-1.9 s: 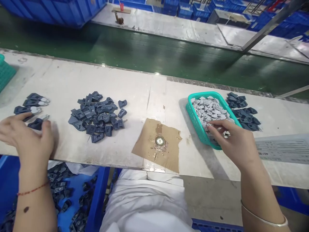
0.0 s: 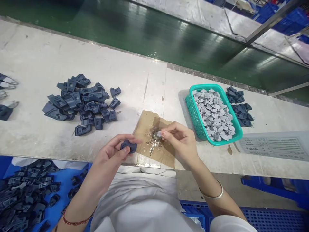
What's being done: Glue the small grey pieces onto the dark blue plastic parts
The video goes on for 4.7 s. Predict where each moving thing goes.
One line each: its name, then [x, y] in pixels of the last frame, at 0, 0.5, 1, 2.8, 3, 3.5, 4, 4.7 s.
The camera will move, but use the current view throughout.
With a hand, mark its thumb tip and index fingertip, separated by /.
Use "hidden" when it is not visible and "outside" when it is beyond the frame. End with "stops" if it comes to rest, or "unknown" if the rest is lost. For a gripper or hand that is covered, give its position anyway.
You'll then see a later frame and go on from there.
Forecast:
dark blue plastic part: [128, 146] [139, 141] [138, 141] hidden outside outside outside hidden
small grey piece: [159, 134] [155, 139] [146, 140] hidden [9, 111] [12, 111] [16, 111] [16, 111]
dark blue plastic part: hidden hidden hidden hidden hidden [56, 118] [119, 144] [145, 144]
small grey piece: hidden hidden hidden hidden hidden [175, 132] [165, 133] [161, 136]
left hand: [131, 145]/[132, 138] [139, 141]/[139, 139] [138, 142]/[139, 140] unknown
right hand: [160, 132]/[161, 136] [157, 138]/[157, 138] [148, 140]/[149, 141] [215, 123]/[214, 122] [212, 124]/[211, 120] [173, 134]/[172, 131] [164, 135]/[164, 132] [161, 139]/[160, 133]

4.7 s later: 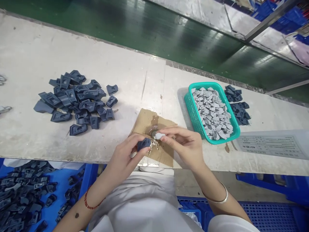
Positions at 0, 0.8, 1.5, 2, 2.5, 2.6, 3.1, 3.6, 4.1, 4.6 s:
dark blue plastic part: [143, 144] [141, 144] [144, 151] [104, 149] outside outside outside hidden hidden hidden
small grey piece: [160, 136] [149, 140] [152, 150] [117, 146] outside outside outside hidden hidden hidden
dark blue plastic part: [78, 130] [78, 130] [78, 130] [78, 130] [78, 130] [78, 130] [76, 129] [90, 143] [139, 145] [143, 144]
small grey piece: hidden hidden hidden hidden hidden hidden [184, 132] [166, 130] [154, 134] [161, 135]
left hand: [148, 147]/[149, 145] [145, 148]/[148, 146] [145, 153]/[149, 150] [109, 146]/[114, 142] unknown
right hand: [160, 138]/[159, 133] [150, 143]/[148, 141] [149, 152]/[154, 155] [196, 134]/[190, 137] [206, 128]/[207, 131] [206, 129]/[209, 130] [186, 132]/[184, 130] [165, 130]/[166, 128] [154, 135]/[153, 136] [162, 132]/[162, 134]

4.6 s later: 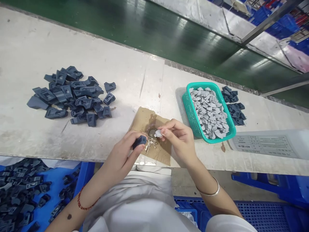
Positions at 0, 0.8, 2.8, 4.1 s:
dark blue plastic part: [140, 142] [140, 142] outside hidden
small grey piece: [158, 133] [146, 138] hidden hidden
dark blue plastic part: [79, 120] [79, 120] [79, 120] [128, 140]
left hand: [142, 144]/[147, 144] [142, 145]/[145, 145] [23, 111]/[2, 96] [132, 146]/[131, 137]
right hand: [159, 130]/[159, 132] [146, 137]/[146, 139] [204, 121]/[199, 121] [163, 127]/[161, 122]

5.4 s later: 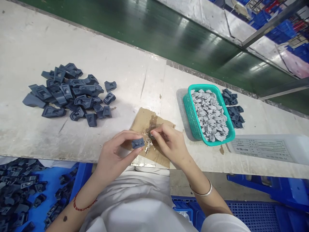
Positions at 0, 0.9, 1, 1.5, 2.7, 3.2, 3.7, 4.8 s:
dark blue plastic part: [138, 143] [138, 140] [134, 142] [134, 143] [137, 147] [112, 142] outside hidden
small grey piece: [152, 133] [157, 132] [156, 134] [146, 140] [147, 145] [126, 140] outside outside
left hand: [141, 148]/[141, 141] [139, 147]/[140, 135] [138, 147]/[139, 140] [138, 147]/[134, 146] [140, 150]/[146, 146] [118, 144]/[122, 137] [1, 108]/outside unknown
right hand: [153, 132]/[154, 138] [160, 128]/[158, 130] [159, 129]/[155, 131] [147, 133]/[149, 143] [146, 141]/[150, 146] [185, 130]/[178, 131] [198, 121]/[194, 119] [206, 118]/[202, 114]

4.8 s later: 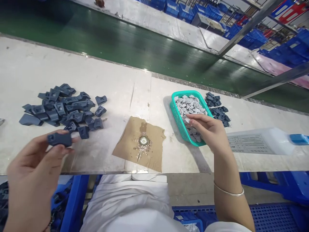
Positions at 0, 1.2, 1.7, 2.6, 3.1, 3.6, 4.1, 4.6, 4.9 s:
dark blue plastic part: hidden [131, 144] [134, 146] [138, 147] [138, 147] [135, 150] [131, 152] [43, 154] outside
small grey piece: [187, 120] [152, 134] [142, 140] [146, 140] [144, 141] [142, 145] [140, 148] [52, 149] outside
right hand: [189, 121]/[186, 118] [149, 135]/[152, 134] [142, 138]/[152, 144] [142, 137]/[153, 143] [142, 135]/[151, 146] [143, 143]/[146, 150] [139, 149]/[142, 153] [188, 116]/[183, 115] [187, 115]/[185, 114]

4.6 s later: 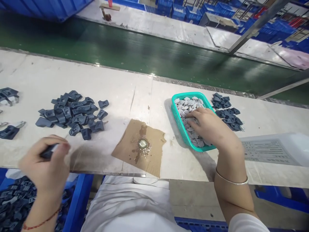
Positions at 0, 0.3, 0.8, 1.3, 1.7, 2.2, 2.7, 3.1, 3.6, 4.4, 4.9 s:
dark blue plastic part: [48, 152] [7, 132] [22, 122] stops
small grey piece: [56, 148] [19, 125] [33, 116] stops
dark blue plastic part: hidden hidden hidden [70, 122] [103, 152] [118, 151] [127, 148] [134, 153] [134, 154] [135, 159] [122, 156]
small grey piece: hidden hidden [165, 131] [150, 138] [143, 142] [141, 145] [147, 138] [143, 147] [141, 150] [142, 154] [130, 155]
left hand: [68, 142]/[67, 147] [34, 130]/[17, 132] [70, 131]/[69, 118] [76, 126]/[69, 117] [102, 151]/[109, 146] [122, 151]/[124, 146] [128, 150]/[134, 145] [135, 152]/[141, 155] [136, 152]/[143, 155] [138, 161]/[141, 157] [127, 160]/[133, 156]
right hand: [189, 119]/[185, 117] [189, 118]/[187, 117] [162, 134]/[159, 129] [149, 142]/[147, 138] [146, 143]/[139, 142] [143, 146]/[137, 143] [149, 141]/[145, 137] [147, 147]/[141, 146] [144, 150]/[137, 150] [144, 155]/[140, 155] [173, 124]/[167, 126]

